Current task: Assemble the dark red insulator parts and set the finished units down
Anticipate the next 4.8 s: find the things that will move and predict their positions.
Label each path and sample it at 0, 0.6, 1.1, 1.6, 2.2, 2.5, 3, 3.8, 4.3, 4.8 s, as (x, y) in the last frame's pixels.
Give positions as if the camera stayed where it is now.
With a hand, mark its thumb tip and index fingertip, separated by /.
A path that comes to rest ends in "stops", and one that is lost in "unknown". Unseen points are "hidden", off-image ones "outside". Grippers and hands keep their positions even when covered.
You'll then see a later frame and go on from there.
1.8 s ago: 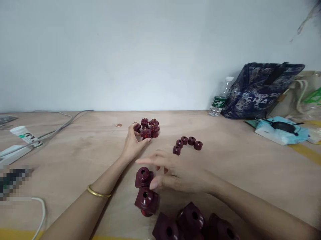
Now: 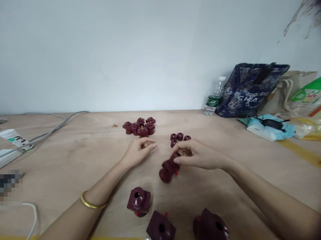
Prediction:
dark red insulator base: (139, 203) (139, 203) (139, 203) (139, 203) (139, 203) (139, 203) (139, 203) (148, 194) (157, 165) (149, 153)
dark red insulator base: (160, 228) (160, 228) (160, 228) (160, 228) (160, 228) (171, 205) (157, 162) (151, 147) stops
dark red insulator base: (211, 227) (211, 227) (209, 227) (163, 165) (146, 137) stops
dark red insulator base: (168, 171) (139, 142) (135, 138) (132, 134) stops
dark red insulator cap: (137, 196) (137, 196) (137, 196) (137, 196) (137, 196) (137, 196) (137, 196) (154, 182) (174, 150) (175, 165)
dark red insulator cap: (218, 227) (218, 227) (189, 183) (171, 157) (180, 156) (185, 155) stops
dark red insulator cap: (161, 228) (161, 228) (161, 228) (161, 228) (161, 228) (174, 195) (169, 156) (178, 151) stops
dark red insulator cap: (175, 161) (185, 145) (187, 148) stops
left hand: (157, 145)/(156, 142) (147, 142)/(144, 138) (141, 133)/(138, 136) (173, 170)/(172, 163) (150, 138)/(145, 131) (167, 157)/(168, 157) (169, 170)/(165, 155) (153, 137)/(159, 145) (173, 169)/(168, 161) (158, 158)/(150, 147)
right hand: (176, 162)/(172, 162) (188, 151)/(183, 146) outside/(222, 221) (169, 160)/(171, 157) (180, 187)/(171, 168) (177, 205)/(170, 200) (175, 158)/(168, 155) (149, 195)/(150, 186) (174, 156)/(168, 152) (174, 169)/(171, 161)

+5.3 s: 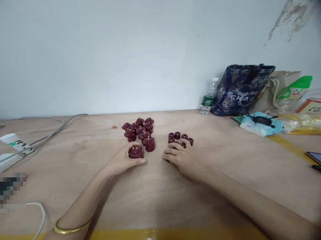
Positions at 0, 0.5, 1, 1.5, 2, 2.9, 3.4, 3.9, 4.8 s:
dark red insulator base: (136, 152) (162, 167) (162, 170) (166, 173) (165, 172) (164, 172) (165, 172) (167, 173) (191, 208)
dark red insulator base: (149, 143) (149, 143) (149, 143) (149, 143) (149, 143) (149, 143) (149, 143) (149, 143) (151, 150)
dark red insulator cap: (175, 160) (178, 157) (174, 165) (176, 169) (175, 166) (176, 166) (176, 166) (178, 168) (196, 203)
dark red insulator cap: (181, 151) (181, 151) (181, 151) (181, 151) (181, 151) (181, 151) (181, 151) (182, 154) (183, 158)
left hand: (146, 158)/(142, 146) (175, 177)/(169, 160) (172, 175)/(168, 161) (173, 177)/(169, 163) (177, 181)/(168, 164) (174, 181)/(170, 165) (176, 180)/(171, 164) (179, 184)/(173, 167) (157, 152)/(154, 144)
right hand: (172, 157)/(162, 154) (183, 160)/(175, 152) (177, 170)/(169, 160) (174, 166)/(176, 169) (174, 169)/(172, 169) (175, 169)/(176, 167) (177, 167)/(176, 163) (179, 174)/(170, 152) (184, 160)/(180, 157)

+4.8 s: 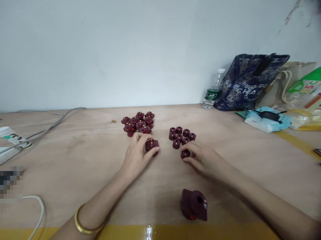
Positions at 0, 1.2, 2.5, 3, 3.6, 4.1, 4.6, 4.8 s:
dark red insulator base: (151, 145) (167, 165) (171, 197) stops
dark red insulator base: (145, 130) (145, 130) (145, 132) (161, 150) (163, 155) (165, 157) (169, 155) (176, 166)
dark red insulator cap: (185, 154) (177, 162) (173, 190) stops
dark red insulator cap: (176, 144) (176, 144) (176, 144) (179, 146) (174, 153) (175, 154) (171, 150) (177, 160)
left hand: (157, 148)/(154, 139) (173, 168)/(173, 156) (149, 146)/(151, 138) (167, 154)/(160, 142) (171, 161)/(169, 150) (172, 162)/(172, 151) (177, 165)/(173, 151) (170, 153)/(179, 159)
right hand: (186, 156)/(181, 152) (177, 161)/(182, 168) (181, 151)/(175, 140) (184, 151)/(178, 143) (178, 157)/(174, 150) (177, 156)/(174, 149) (190, 140)/(190, 127) (194, 139)/(190, 131)

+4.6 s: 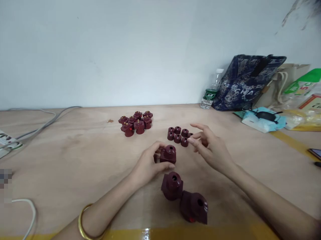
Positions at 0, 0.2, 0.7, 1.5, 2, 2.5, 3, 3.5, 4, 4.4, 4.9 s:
dark red insulator base: (168, 156) (175, 167) (179, 178) stops
dark red insulator base: (127, 129) (127, 129) (126, 129) (167, 155) (167, 154) (151, 162) (152, 185) stops
dark red insulator base: (139, 127) (139, 127) (139, 127) (139, 127) (139, 127) (139, 127) (140, 128) (155, 147) (160, 150) (161, 150) (158, 151)
dark red insulator cap: (170, 151) (176, 161) (181, 171) stops
dark red insulator cap: (185, 142) (185, 142) (186, 146) (176, 152) (176, 151) (151, 156) (151, 177) stops
dark red insulator cap: (178, 139) (178, 139) (178, 139) (178, 139) (178, 139) (178, 139) (183, 147) (168, 144) (171, 148) (172, 148) (159, 144)
left hand: (176, 166)/(172, 152) (169, 154)/(178, 160) (133, 130)/(123, 124) (171, 162)/(172, 146) (169, 160)/(173, 145) (156, 171)/(156, 158) (146, 129)/(141, 125) (164, 152)/(163, 141) (166, 154)/(167, 145) (168, 155)/(169, 143) (163, 157)/(164, 146)
right hand: (189, 141)/(189, 127) (193, 139)/(189, 131) (186, 149)/(182, 144) (179, 157)/(174, 146) (179, 157)/(174, 142) (186, 144)/(180, 132) (185, 149)/(178, 145) (174, 146)/(165, 140) (170, 146)/(176, 152) (172, 145)/(174, 148) (179, 137)/(176, 129)

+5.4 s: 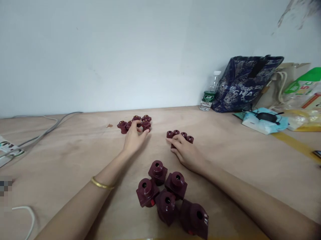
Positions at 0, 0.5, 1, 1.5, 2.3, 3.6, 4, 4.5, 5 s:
dark red insulator base: (145, 126) (148, 142) (159, 150) (161, 153) (179, 169) stops
dark red insulator base: (130, 125) (130, 125) (130, 125) (130, 125) (130, 127) (165, 149) (160, 146) (165, 149) (162, 143)
dark red insulator cap: (170, 142) (174, 144) (171, 147) (172, 151) (181, 163) stops
dark red insulator cap: (190, 139) (190, 139) (190, 139) (190, 139) (191, 138) (175, 147) (177, 141) (176, 146) (166, 138)
left hand: (150, 130)/(144, 122) (156, 143)/(149, 136) (169, 157)/(169, 144) (170, 160)/(171, 147) (139, 128)/(130, 120) (168, 155)/(173, 143) (163, 152)/(169, 139) (169, 154)/(174, 142) (163, 150)/(164, 139)
right hand: (174, 149)/(167, 141) (178, 147)/(170, 139) (174, 151)/(169, 143) (171, 154)/(171, 148) (189, 141)/(189, 130) (176, 151)/(174, 142) (184, 145)/(174, 139) (178, 145)/(176, 145) (182, 141)/(179, 133)

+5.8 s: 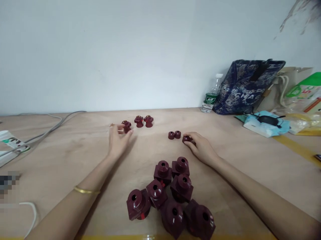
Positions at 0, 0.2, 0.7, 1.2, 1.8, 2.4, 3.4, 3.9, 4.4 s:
dark red insulator base: (126, 126) (127, 126) (163, 145) (166, 149) (164, 160) (163, 166) stops
dark red insulator base: (139, 121) (139, 121) (139, 121) (139, 121) (139, 121) (139, 120) (149, 145) (154, 146) (143, 183)
dark red insulator cap: (186, 139) (187, 141) (175, 143) (175, 150) (165, 154) (162, 159) stops
dark red insulator cap: (178, 134) (178, 134) (178, 134) (178, 134) (178, 134) (180, 137) (160, 140) (162, 142) (142, 176)
left hand: (133, 130)/(125, 127) (134, 126)/(128, 122) (172, 153)/(166, 142) (175, 157)/(169, 147) (163, 156)/(165, 154) (145, 122)/(136, 114) (158, 150)/(156, 138) (159, 150)/(159, 140) (132, 151)/(143, 152)
right hand: (186, 141)/(183, 136) (187, 143)/(183, 138) (181, 147)/(174, 140) (175, 149)/(181, 154) (189, 138)/(186, 136) (182, 140)/(177, 135) (166, 143)/(161, 137) (167, 135)/(173, 149) (174, 138)/(167, 131)

